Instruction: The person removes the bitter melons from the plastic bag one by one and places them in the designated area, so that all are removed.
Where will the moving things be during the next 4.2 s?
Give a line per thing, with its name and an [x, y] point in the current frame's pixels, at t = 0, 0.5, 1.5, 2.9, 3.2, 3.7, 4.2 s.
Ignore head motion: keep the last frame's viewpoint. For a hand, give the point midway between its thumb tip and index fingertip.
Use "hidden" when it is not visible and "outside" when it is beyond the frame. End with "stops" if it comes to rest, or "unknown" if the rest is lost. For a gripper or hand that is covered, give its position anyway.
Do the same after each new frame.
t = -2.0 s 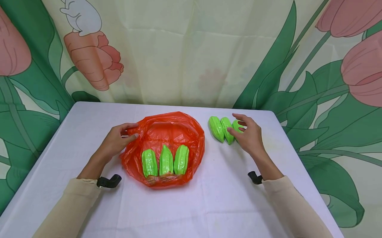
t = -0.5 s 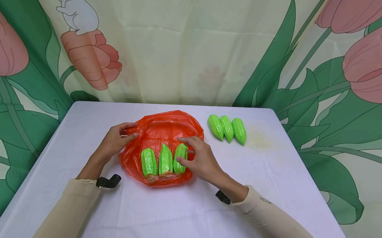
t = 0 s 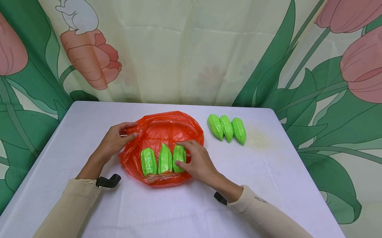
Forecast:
green bitter melon: [179, 159] [180, 158] [180, 153] [184, 141] [189, 137] [201, 132] [215, 133]
right hand: [177, 154] [177, 153] [178, 154] [184, 140] [190, 136] [203, 131] [218, 131]

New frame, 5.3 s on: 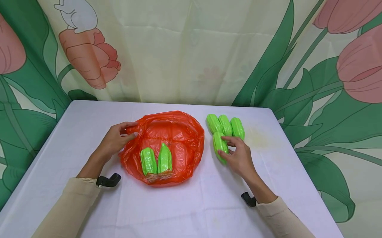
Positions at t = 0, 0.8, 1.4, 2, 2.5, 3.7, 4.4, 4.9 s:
right hand: [222, 145] [220, 148] [221, 145] [205, 140] [180, 146] [165, 150] [167, 152] [168, 152]

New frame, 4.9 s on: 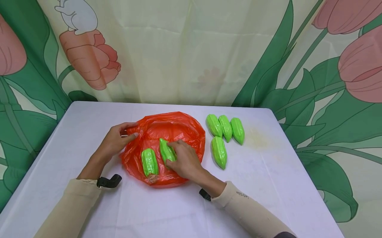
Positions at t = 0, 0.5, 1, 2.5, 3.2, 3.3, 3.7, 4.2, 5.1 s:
green bitter melon: [167, 153] [172, 146] [187, 137] [234, 148] [231, 151] stops
right hand: [168, 153] [174, 146] [190, 138] [240, 147] [237, 150] [236, 150] [238, 146] [219, 141] [164, 144]

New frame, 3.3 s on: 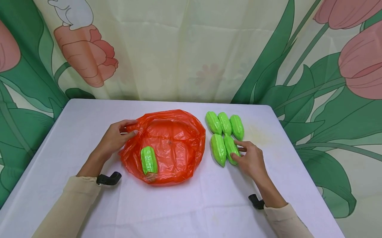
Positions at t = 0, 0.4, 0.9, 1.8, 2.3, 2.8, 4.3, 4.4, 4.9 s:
green bitter melon: [149, 161] [149, 161] [149, 161] [149, 161] [149, 161] [147, 159] [170, 137] [174, 135] [208, 127]
right hand: [236, 147] [238, 144] [219, 139] [164, 143] [146, 154] [147, 159] [172, 136] [177, 133] [212, 124]

